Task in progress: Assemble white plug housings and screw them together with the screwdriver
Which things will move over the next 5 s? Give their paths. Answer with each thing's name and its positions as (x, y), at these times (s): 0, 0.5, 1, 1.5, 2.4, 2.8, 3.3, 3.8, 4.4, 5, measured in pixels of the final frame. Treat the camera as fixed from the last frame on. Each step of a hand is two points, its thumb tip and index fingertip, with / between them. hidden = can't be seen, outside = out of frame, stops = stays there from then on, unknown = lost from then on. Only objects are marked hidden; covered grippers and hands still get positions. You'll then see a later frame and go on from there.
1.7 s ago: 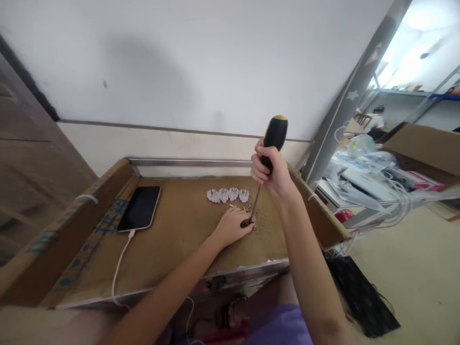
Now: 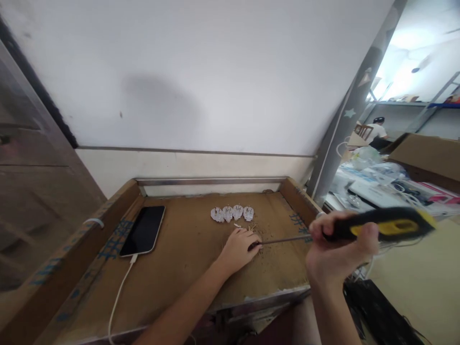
black and yellow screwdriver: (345, 228) (347, 232) (340, 238) (356, 256) (368, 248) (299, 251) (286, 242) (289, 235) stops
clear plastic plug cover: (258, 243) hidden hidden hidden hidden (246, 224) (243, 225) (252, 226) stops
left hand: (260, 244)/(260, 246) (260, 244)/(260, 245) (261, 243)/(259, 242) (260, 239)/(257, 239) (255, 232)/(258, 231) (248, 224)/(251, 221) (246, 223)/(248, 220) (251, 230)/(255, 227) stops
right hand: (372, 217)/(343, 221) (350, 218)/(327, 234) (341, 223)/(320, 237) (381, 241)/(351, 251) (385, 243)/(356, 233) (292, 253)/(294, 242) (292, 266)/(282, 231) (258, 219)/(256, 216) unknown

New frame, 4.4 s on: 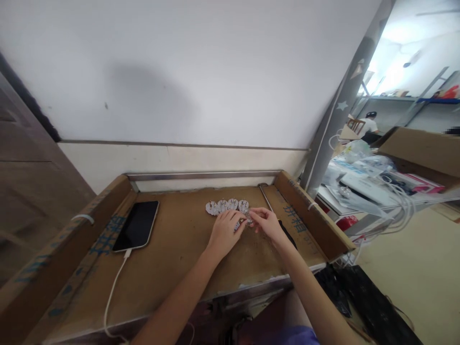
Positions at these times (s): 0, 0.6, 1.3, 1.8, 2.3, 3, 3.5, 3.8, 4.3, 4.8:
clear plastic plug cover: (247, 218) (248, 221) (255, 231) stops
left hand: (244, 221)/(246, 222) (245, 223)/(247, 222) (249, 234)/(252, 231) (249, 235)/(250, 233) (249, 233)/(250, 234) (260, 234)/(261, 231) (259, 234)/(260, 233) (257, 236)/(260, 234) (255, 234)/(260, 232) (254, 235)/(255, 234)

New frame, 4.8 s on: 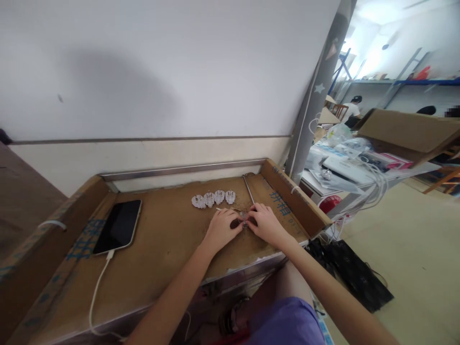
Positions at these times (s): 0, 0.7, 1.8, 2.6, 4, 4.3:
black and yellow screwdriver: (255, 208) (287, 182) (267, 180) (240, 174) (249, 169) (249, 167)
right hand: (248, 222)/(247, 219) (289, 161)/(292, 160) (282, 131)/(284, 156) (243, 162)/(250, 148) (241, 158)/(266, 143) (239, 158)/(261, 144)

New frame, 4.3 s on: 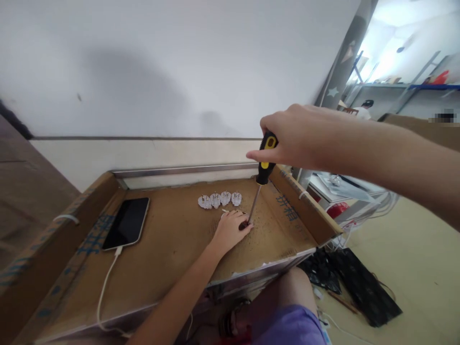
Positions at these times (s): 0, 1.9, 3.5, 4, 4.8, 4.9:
black and yellow screwdriver: (264, 172) (266, 198) (284, 185) (263, 186) (269, 190) (268, 190)
right hand: (252, 162)/(276, 148) (251, 166)/(265, 181) (296, 150)/(299, 146) (251, 162)/(258, 143) (267, 161)/(269, 158) (267, 161)/(269, 157)

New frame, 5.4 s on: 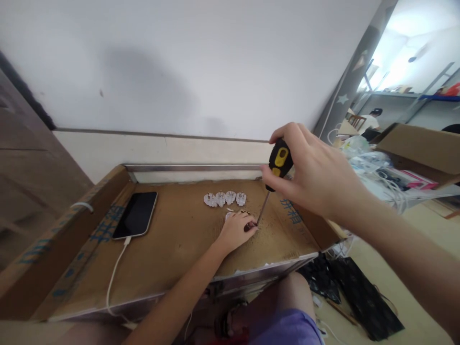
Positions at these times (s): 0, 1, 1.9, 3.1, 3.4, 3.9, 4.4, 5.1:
black and yellow screwdriver: (272, 179) hidden (273, 167) (278, 173) (280, 177) (286, 183) (281, 205) (278, 222)
clear plastic plug cover: (254, 223) (254, 224) (253, 224) (251, 225) (251, 225) (252, 227) (240, 210) (240, 206)
left hand: (256, 228)/(255, 227) (256, 227)/(256, 226) (254, 228)/(253, 229) (251, 227)/(250, 230) (251, 227)/(250, 229) (251, 227)/(251, 229) (244, 210)/(246, 211) (240, 209)/(241, 202)

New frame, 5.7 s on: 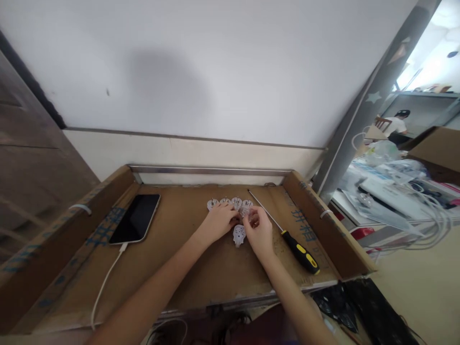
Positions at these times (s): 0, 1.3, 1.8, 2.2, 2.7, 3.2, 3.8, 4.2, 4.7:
clear plastic plug cover: (244, 213) (243, 215) (264, 209) (261, 210) (258, 211) (250, 210) (247, 212) (260, 205) (251, 208)
left hand: (237, 219)/(238, 222) (239, 213)/(245, 210) (245, 224)/(246, 223) (244, 225)/(246, 222) (241, 215)/(241, 216) (243, 212)/(245, 211) (242, 211)/(241, 200) (248, 221)/(249, 219) (235, 205)/(237, 203)
right hand: (246, 216)/(247, 210) (239, 217)/(239, 208) (263, 206)/(268, 204) (260, 206)/(265, 205) (257, 208)/(261, 205) (253, 209)/(253, 202) (250, 211)/(248, 203) (266, 206)/(265, 201) (256, 209)/(257, 200)

